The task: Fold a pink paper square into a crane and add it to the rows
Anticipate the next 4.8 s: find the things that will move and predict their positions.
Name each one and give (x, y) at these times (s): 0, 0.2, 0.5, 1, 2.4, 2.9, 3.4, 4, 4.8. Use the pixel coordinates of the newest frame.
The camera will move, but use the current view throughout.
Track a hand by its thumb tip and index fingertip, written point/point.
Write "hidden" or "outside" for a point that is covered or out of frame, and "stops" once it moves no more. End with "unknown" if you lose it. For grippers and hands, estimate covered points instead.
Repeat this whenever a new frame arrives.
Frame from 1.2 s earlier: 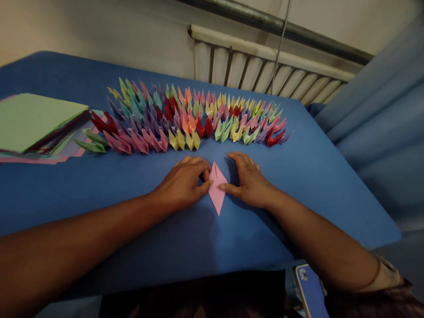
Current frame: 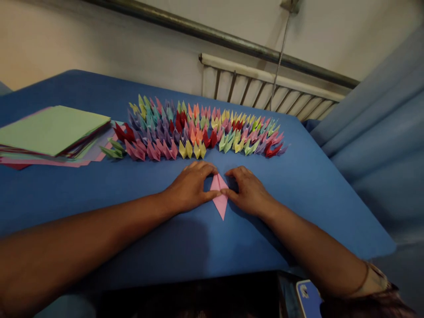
pink folded origami paper: (220, 195) (220, 194) (219, 191) (222, 185) (229, 165) (227, 166) (223, 162) stops
left hand: (222, 192)/(219, 176) (224, 199)/(222, 172) (221, 192)/(225, 161) (220, 187)/(220, 189) (229, 161)/(227, 168) (230, 164)/(229, 163) (224, 157)/(223, 162) stops
right hand: (223, 189)/(226, 176) (220, 196)/(225, 178) (225, 183)/(223, 182) (231, 179)/(226, 169) (236, 161)/(238, 171) (241, 158)/(240, 174) (237, 170)/(234, 173) (245, 158)/(236, 169) (235, 171)/(228, 170)

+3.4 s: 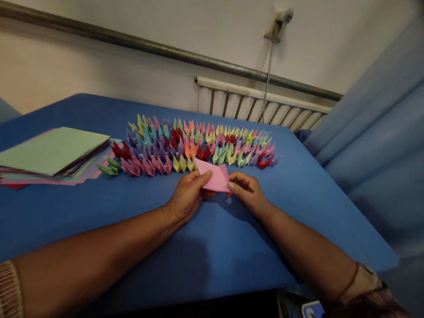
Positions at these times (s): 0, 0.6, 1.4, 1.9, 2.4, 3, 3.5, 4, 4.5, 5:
pink folded origami paper: (215, 177) (217, 176) (216, 174) (216, 173) (216, 173) (216, 173) (216, 173) (217, 173) (220, 180) (222, 187)
left hand: (216, 172)/(216, 176) (216, 175)/(218, 173) (215, 173)/(217, 175) (217, 172)/(218, 174) (216, 171)/(217, 173) (216, 171)/(218, 174) (216, 171)/(218, 173) (217, 173)/(219, 174) (222, 181)/(223, 183) (221, 175)/(222, 192)
right hand: (228, 184)/(226, 187) (236, 173)/(229, 183) (226, 186)/(220, 184) (229, 180)/(224, 182) (226, 184)/(223, 179) (229, 182)/(224, 181) (229, 182)/(224, 180) (229, 182)/(224, 179) (227, 185)/(227, 163) (226, 182)/(229, 180)

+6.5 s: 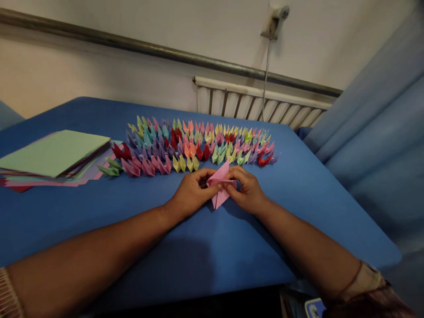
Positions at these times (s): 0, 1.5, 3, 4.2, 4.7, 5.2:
pink folded origami paper: (221, 185) (216, 191) (218, 185) (216, 188) (214, 194) (212, 198)
left hand: (225, 185)/(223, 181) (222, 186)/(218, 188) (216, 178)/(216, 180) (213, 173)/(208, 185) (217, 175)/(215, 181) (220, 178)/(216, 187)
right hand: (226, 184)/(225, 186) (226, 178)/(225, 182) (223, 186)/(222, 179) (222, 187)/(219, 185) (220, 191)/(223, 188) (216, 192)/(220, 196)

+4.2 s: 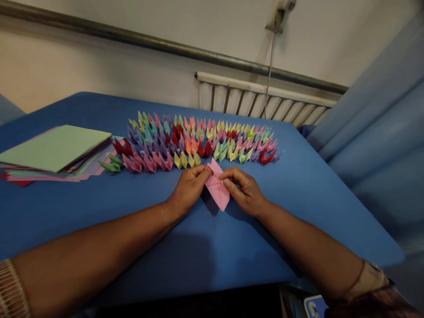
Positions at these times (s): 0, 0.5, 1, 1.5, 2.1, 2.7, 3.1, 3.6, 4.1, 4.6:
pink folded origami paper: (218, 185) (216, 191) (213, 195) (222, 181) (223, 182) (223, 183) (222, 182) (223, 184) (222, 183) (220, 182)
left hand: (214, 170)/(210, 182) (219, 172)/(217, 178) (222, 175)/(217, 184) (229, 188)/(226, 178) (233, 195)/(228, 182) (231, 197)/(231, 184) (223, 178)/(220, 180) (223, 178)/(219, 174) (221, 177)/(218, 174) (220, 168)/(225, 169)
right hand: (224, 184)/(221, 182) (221, 188)/(225, 185) (217, 189)/(222, 193) (228, 171)/(233, 181) (230, 172)/(235, 183) (226, 176)/(232, 180) (225, 178)/(229, 185) (226, 176)/(228, 190) (233, 172)/(235, 172) (237, 171)/(240, 170)

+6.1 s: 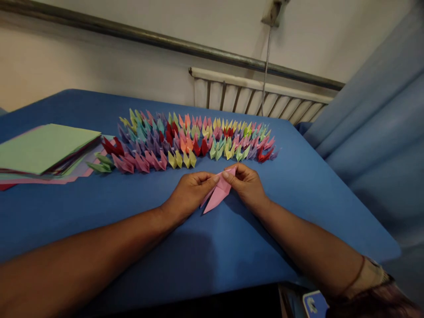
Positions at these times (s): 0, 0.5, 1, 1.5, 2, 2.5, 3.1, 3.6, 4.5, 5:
pink folded origami paper: (219, 190) (218, 190) (218, 186) (218, 186) (218, 189) (224, 188) (219, 195) (211, 175) (217, 181) (218, 178)
left hand: (223, 178)/(222, 188) (223, 182)/(225, 183) (223, 183)/(223, 182) (223, 184)/(223, 183) (223, 186)/(225, 182) (227, 193)/(230, 184) (225, 185)/(219, 189) (214, 171)/(211, 170) (217, 174)/(217, 174) (210, 167)/(214, 172)
right hand: (222, 173)/(227, 176) (225, 171)/(227, 176) (229, 169)/(226, 171) (234, 166)/(228, 170) (228, 167)/(227, 177) (233, 164)/(231, 175) (230, 166)/(224, 179) (215, 181)/(217, 183) (220, 175)/(224, 187) (223, 172)/(227, 185)

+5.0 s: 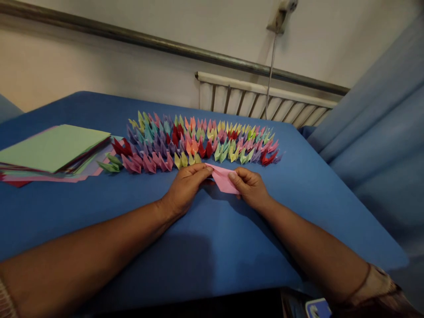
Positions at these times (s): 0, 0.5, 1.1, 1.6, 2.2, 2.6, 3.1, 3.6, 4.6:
pink folded origami paper: (223, 179) (223, 179) (222, 181) (220, 181) (219, 179) (218, 179) (210, 176) (215, 206) (216, 197)
left hand: (215, 169)/(220, 174) (211, 164)/(216, 174) (213, 165)/(212, 178) (225, 176)/(219, 175) (218, 167)/(216, 169) (218, 167)/(216, 169) (213, 163)/(210, 166) (232, 196)/(227, 190) (221, 196)/(222, 194)
right hand: (229, 173)/(232, 186) (229, 174)/(234, 187) (225, 180)/(231, 190) (224, 182)/(228, 187) (230, 174)/(231, 184) (226, 176)/(233, 189) (219, 193)/(227, 196) (222, 186)/(228, 184) (242, 197)/(234, 192)

